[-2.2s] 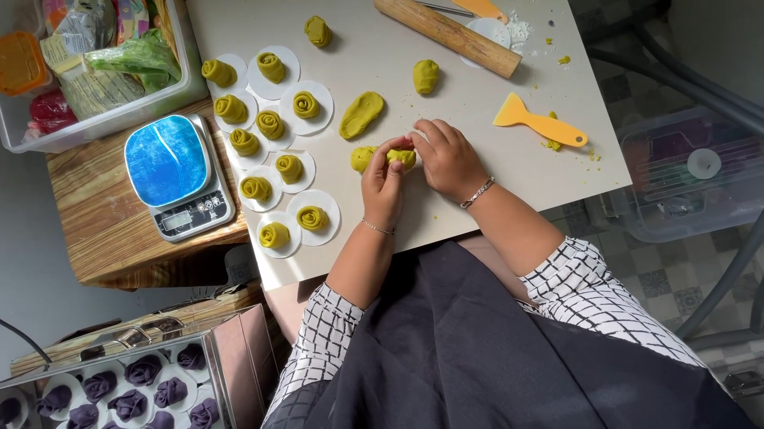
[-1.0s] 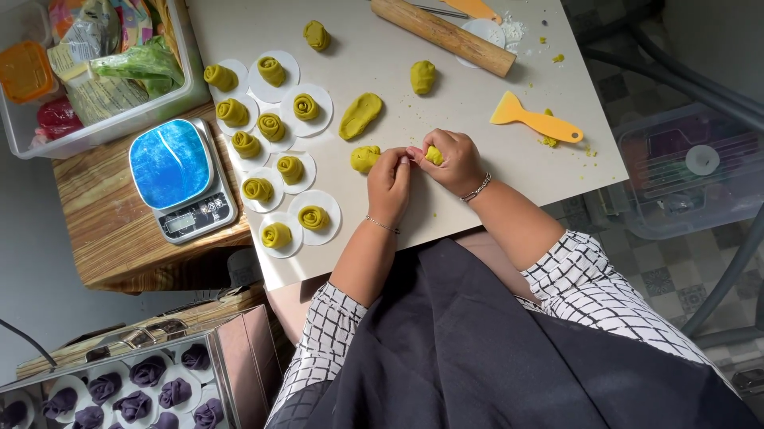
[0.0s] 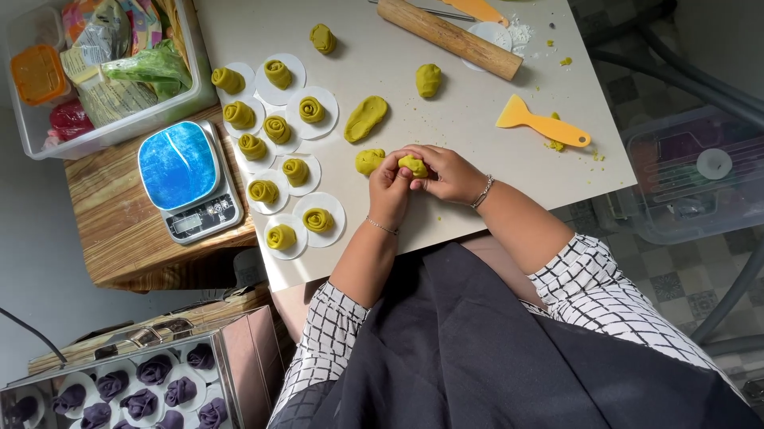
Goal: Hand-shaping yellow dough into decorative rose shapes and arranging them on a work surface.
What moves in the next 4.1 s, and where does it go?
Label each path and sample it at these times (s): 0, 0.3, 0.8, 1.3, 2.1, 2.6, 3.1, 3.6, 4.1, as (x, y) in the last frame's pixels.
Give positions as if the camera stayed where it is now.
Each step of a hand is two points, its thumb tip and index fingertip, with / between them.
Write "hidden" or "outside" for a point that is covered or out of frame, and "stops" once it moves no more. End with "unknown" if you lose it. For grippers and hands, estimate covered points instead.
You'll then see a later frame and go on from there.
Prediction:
yellow dough piece: (413, 166) (415, 163) (416, 161) (420, 155) (418, 160) (414, 160) (421, 157) (416, 163) (430, 172)
left hand: (411, 163)/(419, 155) (407, 161)/(415, 157) (400, 158)/(404, 139) (425, 168)/(400, 132) (424, 169)/(420, 143) (417, 166)/(415, 149) (422, 169)/(426, 149) (417, 163)/(422, 165) (412, 161)/(426, 171)
right hand: (405, 186)/(400, 147) (409, 172)/(404, 150) (414, 165)/(407, 147) (421, 151)/(408, 137) (418, 152)/(426, 134) (410, 165)/(401, 139) (414, 160)/(403, 146) (436, 164)/(396, 146) (417, 203)/(429, 167)

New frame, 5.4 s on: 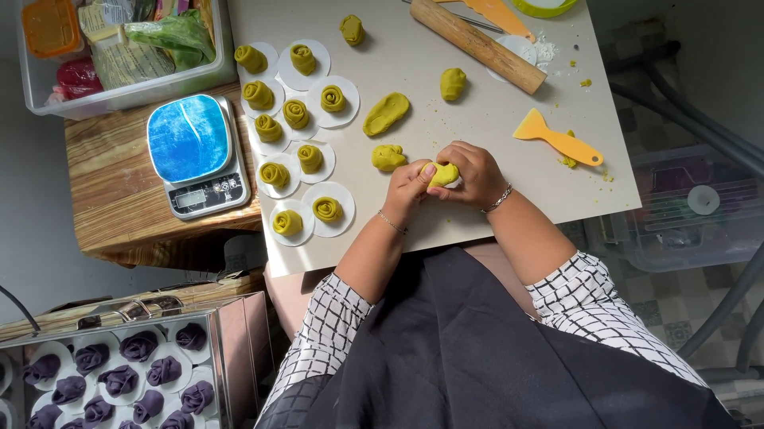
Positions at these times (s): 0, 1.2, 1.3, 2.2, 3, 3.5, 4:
yellow dough piece: (443, 175) (435, 167) (437, 168) (433, 158) (442, 152) (433, 163) (440, 157)
left hand: (431, 164)/(433, 188) (422, 161)/(421, 163) (425, 162)/(424, 162) (420, 155)/(428, 140) (445, 169)/(429, 136) (425, 164)/(422, 161) (431, 164)/(428, 137)
right hand: (428, 188)/(436, 165) (445, 177)/(440, 177) (456, 164)/(444, 177) (422, 177)/(432, 140) (446, 164)/(434, 136) (427, 185)/(425, 145) (441, 157)/(444, 156)

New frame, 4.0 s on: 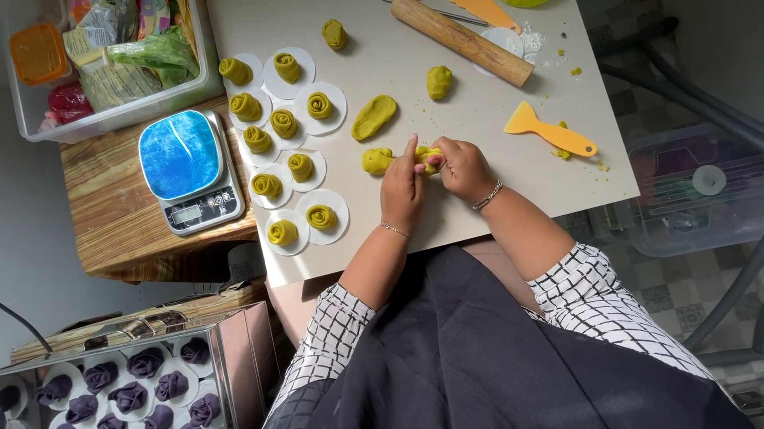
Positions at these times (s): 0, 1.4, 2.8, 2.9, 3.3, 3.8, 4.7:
yellow dough piece: (429, 158) (434, 159) (444, 151) (432, 150) (435, 154) (423, 158) (425, 159)
left hand: (419, 166)/(414, 139) (435, 171)/(425, 143) (418, 183)/(425, 135) (416, 172)/(408, 134) (424, 164)/(415, 139) (413, 163)/(406, 147) (410, 163)/(416, 147)
right hand: (430, 158)/(433, 157) (434, 146)/(441, 168) (430, 164)/(429, 136) (421, 170)/(424, 139) (426, 162)/(423, 144) (426, 167)/(421, 136) (424, 186)/(419, 138)

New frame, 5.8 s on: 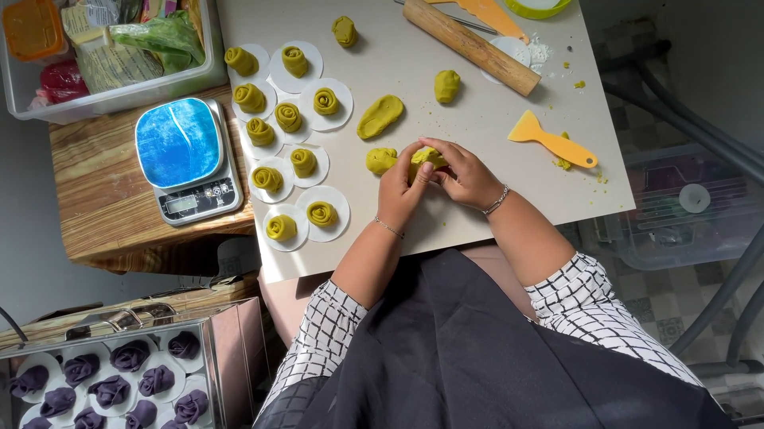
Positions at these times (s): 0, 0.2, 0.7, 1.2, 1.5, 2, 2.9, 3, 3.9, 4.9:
yellow dough piece: (427, 160) (431, 162) (440, 171) (451, 126) (434, 129) (434, 129) (434, 129) (434, 129) (434, 129) (441, 114)
small rolled yellow dough lump: (345, 31) (345, 31) (345, 31) (345, 31) (345, 31) (345, 31) (339, 42) (338, 43) (465, 79) (476, 72)
left hand: (428, 165)/(423, 145) (421, 159)/(425, 156) (421, 161)/(424, 176) (400, 163)/(385, 135) (392, 166)/(382, 147) (427, 168)/(429, 169) (380, 163)/(355, 139) (384, 162)/(360, 139) (399, 161)/(395, 147) (456, 131)/(427, 98)
right hand: (427, 172)/(422, 139) (424, 176)/(423, 145) (429, 176)/(439, 168) (461, 144)/(461, 133) (464, 131)/(456, 113) (457, 126)/(463, 116) (332, 48)/(322, 26) (345, 47)/(333, 43) (455, 81)/(455, 57) (482, 64)/(474, 51)

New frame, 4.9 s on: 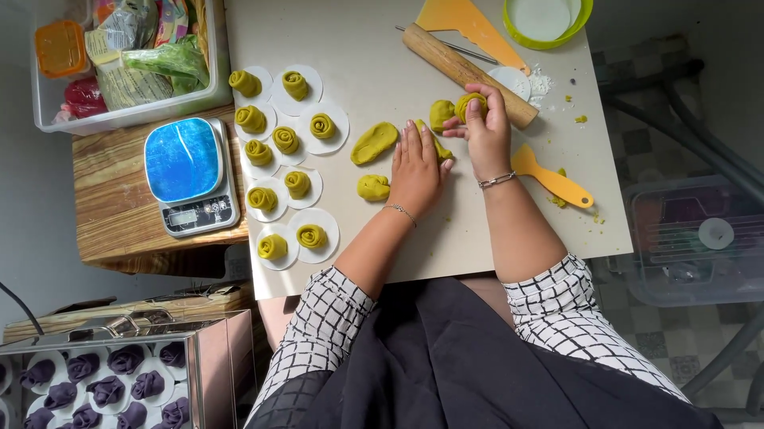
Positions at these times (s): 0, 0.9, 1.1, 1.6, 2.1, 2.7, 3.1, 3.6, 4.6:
small rolled yellow dough lump: (472, 107) (401, 190) (387, 199) (368, 226) stops
small orange plastic scraper: (550, 179) (550, 179) (550, 179) (529, 164) (395, 233) (473, 203) (447, 192) (427, 212) (487, 148)
left hand: (452, 162)/(424, 128) (391, 192)/(391, 169) (377, 201)/(383, 183) (378, 229)/(363, 212) (364, 228)/(363, 215) stops
right hand: (477, 101)/(470, 87) (398, 202)/(385, 180) (446, 188)/(440, 157) (532, 170)/(534, 165) (405, 237)/(403, 232) (483, 210)/(479, 204) (457, 200)/(453, 194) (437, 215)/(433, 210) (497, 161)/(496, 152)

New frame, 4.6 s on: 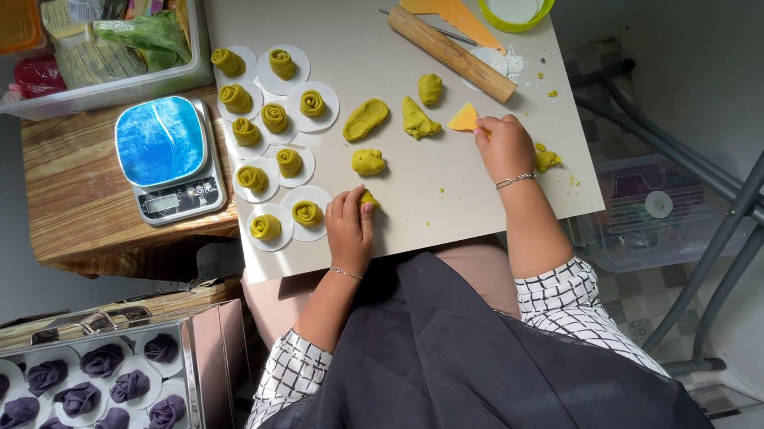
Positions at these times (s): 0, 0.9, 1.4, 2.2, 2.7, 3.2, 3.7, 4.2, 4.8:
small rolled yellow dough lump: (369, 200) (369, 201) (370, 199) (362, 197) (365, 201) (368, 200) (405, 157) stops
small orange plastic scraper: (473, 122) (461, 160) (558, 89) (431, 200) (502, 158) (385, 247) (460, 200) (510, 181) (536, 143)
left hand: (366, 204)/(361, 187) (368, 204)/(363, 187) (369, 201)/(363, 186) (358, 200)/(355, 184) (367, 203)/(363, 187) (359, 206)/(357, 191) (387, 209)/(392, 202) (430, 231)/(433, 204) (405, 215)/(407, 201)
right hand: (482, 133)/(480, 126) (471, 169)/(467, 163) (557, 107)/(564, 91) (450, 200)/(433, 198) (525, 162)/(506, 159) (410, 241)/(391, 246) (483, 199)/(461, 200) (536, 187)/(513, 177) (544, 164)/(543, 143)

